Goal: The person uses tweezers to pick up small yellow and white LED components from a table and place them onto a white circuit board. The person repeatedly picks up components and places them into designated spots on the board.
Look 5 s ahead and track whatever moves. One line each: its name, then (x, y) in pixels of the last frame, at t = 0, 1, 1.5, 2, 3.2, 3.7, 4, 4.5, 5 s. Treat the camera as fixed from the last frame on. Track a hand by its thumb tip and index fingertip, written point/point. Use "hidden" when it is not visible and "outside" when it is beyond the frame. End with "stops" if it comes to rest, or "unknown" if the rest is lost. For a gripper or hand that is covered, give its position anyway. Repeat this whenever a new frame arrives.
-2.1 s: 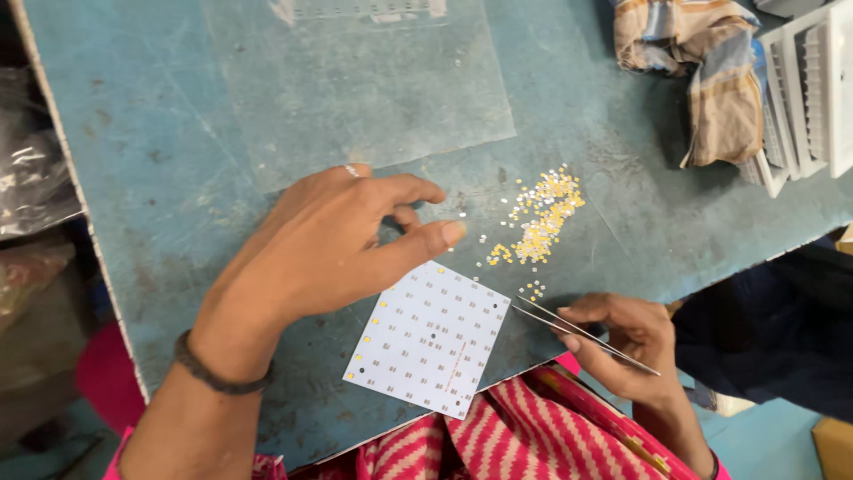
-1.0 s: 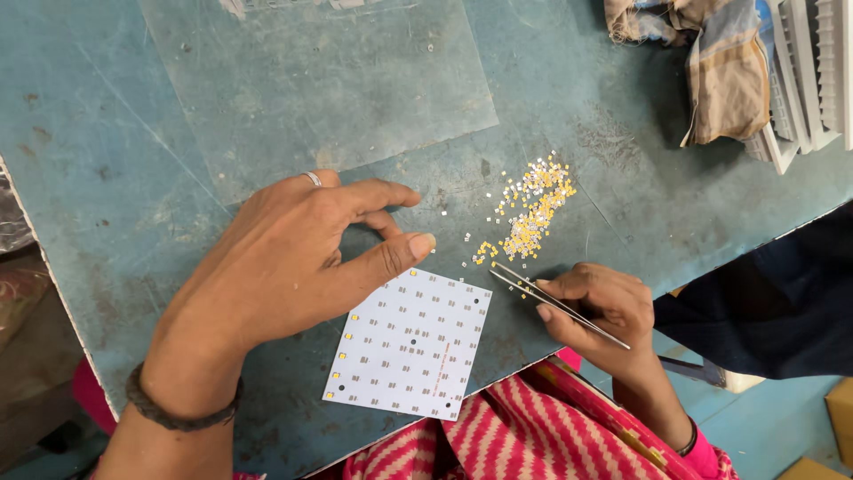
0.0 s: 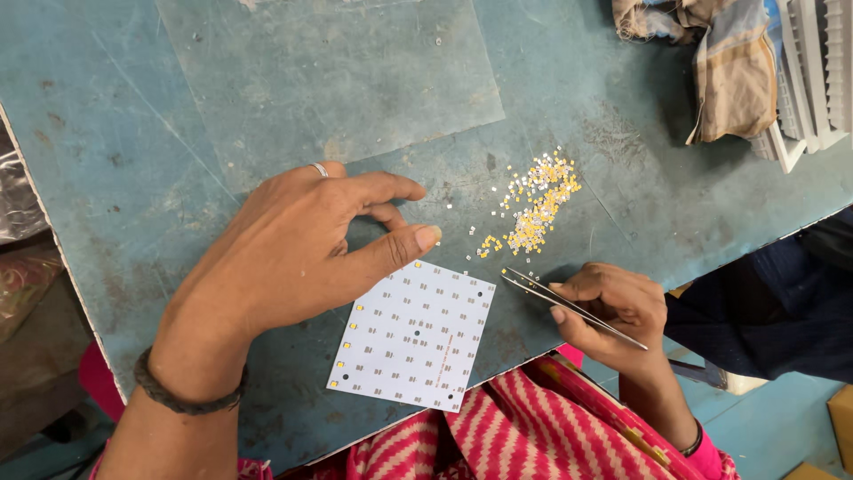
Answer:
metal tweezers: (574, 309) (556, 310) (543, 303) (578, 271) (576, 275) (533, 294) (506, 315) (493, 311) (484, 306)
left hand: (428, 240)/(411, 199) (431, 242)/(411, 197) (430, 242)/(409, 198) (448, 253)/(430, 204) (414, 248)/(417, 203) (407, 259)/(400, 218) (411, 262)/(403, 224) (409, 260)/(406, 222) (378, 218)/(383, 183)
right hand: (554, 305)/(568, 294) (536, 308)/(556, 303) (524, 305)/(536, 298) (557, 267)/(566, 260) (553, 269)/(558, 263) (521, 299)/(527, 293) (494, 323)/(502, 313) (482, 323)/(485, 310) (472, 314)/(473, 301)

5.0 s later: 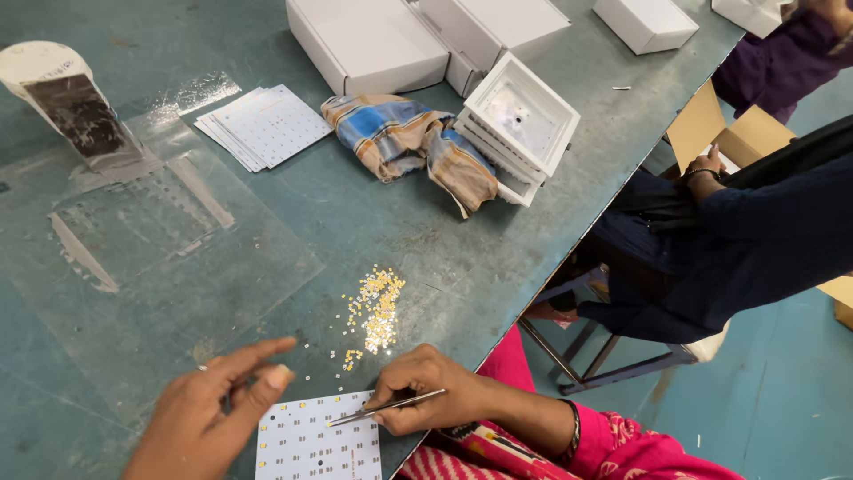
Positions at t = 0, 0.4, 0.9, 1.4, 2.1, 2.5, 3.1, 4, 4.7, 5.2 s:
metal tweezers: (388, 407) (386, 406) (390, 400) (393, 406) (428, 381) (411, 378) (392, 389) (397, 383) (443, 345) (438, 361)
left hand: (280, 381)/(283, 350) (258, 338)/(275, 328) (259, 337)/(275, 330) (268, 343)/(281, 334) (278, 346)/(299, 343) (293, 343)/(314, 346) (302, 350)/(318, 342) stops
right hand: (379, 419)/(379, 408) (381, 419)/(379, 409) (382, 413)/(388, 403) (384, 418)/(392, 408) (400, 399)/(397, 389) (397, 387)/(396, 382) (379, 401)/(381, 387) (386, 394)/(385, 378) (427, 351)/(431, 344) (425, 367)/(430, 358)

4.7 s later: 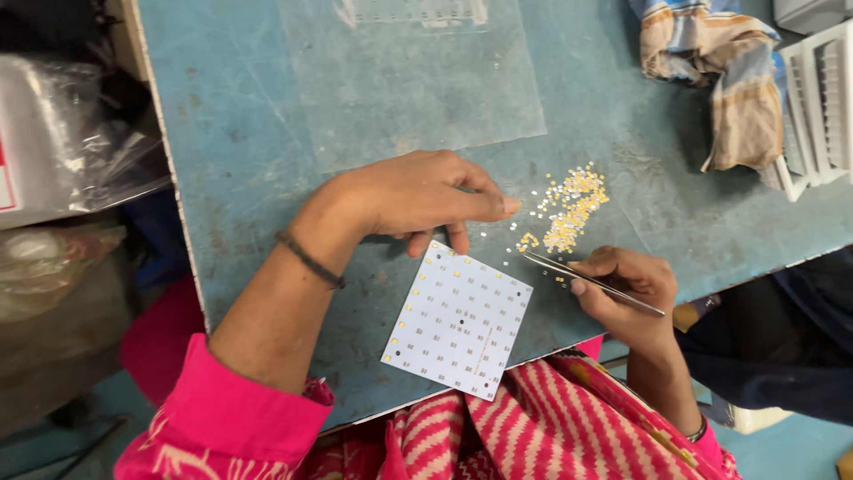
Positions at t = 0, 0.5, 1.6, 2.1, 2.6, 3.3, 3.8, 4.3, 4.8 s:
metal tweezers: (594, 283) (582, 294) (515, 299) (585, 284) (585, 300) (570, 303) (558, 294) (571, 303) (600, 285)
right hand: (573, 278)/(580, 274) (564, 292)/(576, 287) (494, 301)/(504, 287) (565, 278)/(570, 270) (566, 294)/(580, 293) (548, 299)/(558, 293) (541, 294)/(552, 288) (551, 303)/(561, 295) (578, 283)/(587, 276)

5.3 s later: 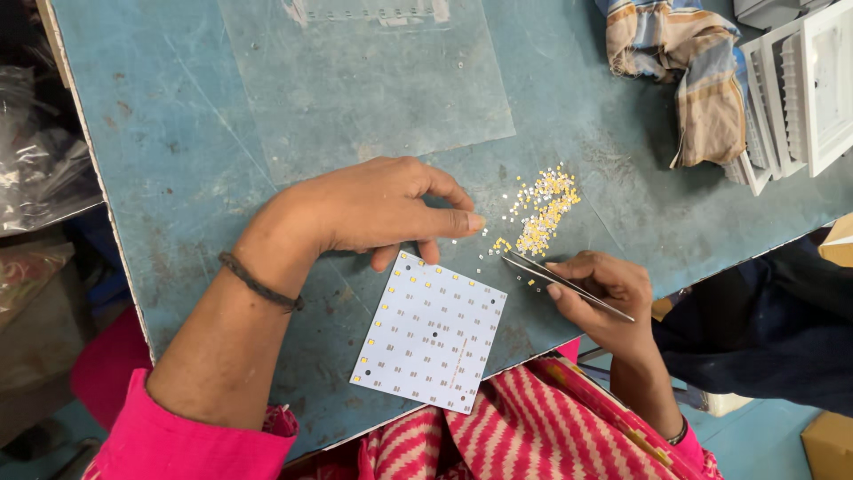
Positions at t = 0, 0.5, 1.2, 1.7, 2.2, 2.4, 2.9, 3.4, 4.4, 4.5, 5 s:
metal tweezers: (569, 287) (569, 297) (565, 302) (562, 314) (571, 290) (567, 293) (567, 296) (534, 317) (571, 281) (569, 291) (522, 315)
right hand: (554, 285)/(561, 275) (552, 294)/(557, 284) (543, 301)/(553, 290) (542, 314)/(550, 303) (554, 289)/(562, 278) (549, 296)/(556, 280) (543, 294)/(551, 287) (513, 322)/(521, 310) (554, 280)/(563, 272) (543, 289)/(549, 280) (502, 319)/(512, 309)

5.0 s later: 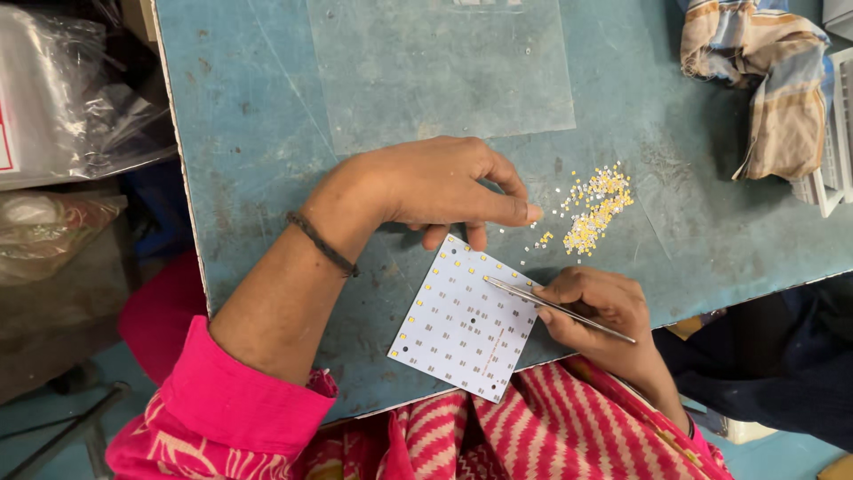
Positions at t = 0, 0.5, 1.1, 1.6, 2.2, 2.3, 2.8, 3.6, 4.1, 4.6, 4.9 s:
metal tweezers: (561, 309) (620, 279) (551, 314) (540, 325) (612, 284) (612, 284) (605, 293) (514, 321) (533, 320) (607, 285) (607, 286)
left hand: (527, 222)/(514, 216) (541, 218)/(518, 207) (530, 218)/(515, 208) (528, 221)/(511, 218) (547, 216)/(519, 204) (546, 220)/(523, 203) (535, 220)/(516, 210) stops
right hand: (540, 311)/(551, 302) (603, 270)/(611, 263) (536, 317)/(545, 305) (519, 327)/(526, 310) (595, 279)/(607, 275) (594, 279)/(606, 275) (581, 289)/(590, 281) (495, 330)/(500, 307) (516, 321)/(519, 301) (589, 279)/(595, 270) (587, 278)/(595, 272)

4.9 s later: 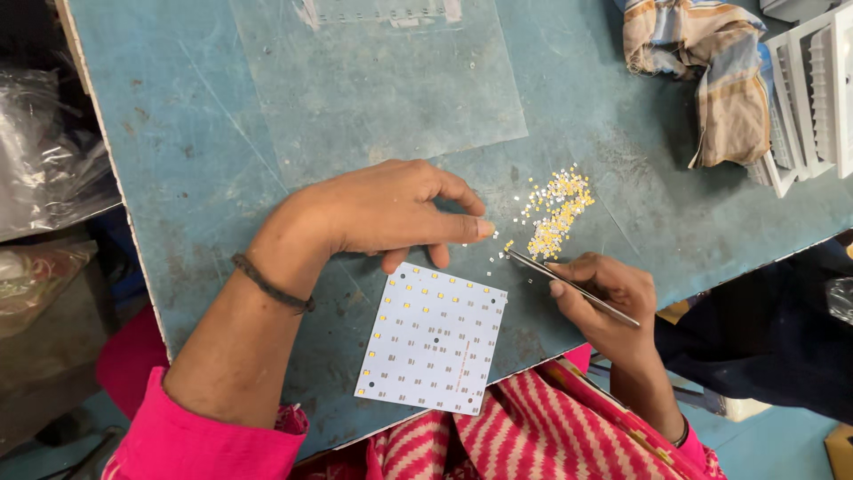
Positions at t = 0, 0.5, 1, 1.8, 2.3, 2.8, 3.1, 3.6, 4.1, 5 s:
metal tweezers: (574, 288) (483, 342) (534, 314) (574, 280) (577, 285) (492, 348) (490, 349) (577, 285) (570, 285) (502, 373)
left hand: (485, 232)/(475, 219) (485, 233)/(480, 220) (481, 234)/(475, 227) (488, 233)/(477, 227) (481, 236)/(473, 222) (481, 235)/(472, 229) (476, 237)/(471, 230) (488, 234)/(474, 222) (489, 236)/(472, 220) (472, 243)/(467, 237)
right hand: (555, 282)/(562, 275) (461, 344)/(466, 329) (503, 305)/(510, 295) (554, 279)/(562, 266) (558, 280)/(564, 268) (470, 350)/(475, 336) (472, 350)/(475, 337) (560, 281)/(567, 271) (553, 283)/(561, 271) (468, 377)/(473, 354)

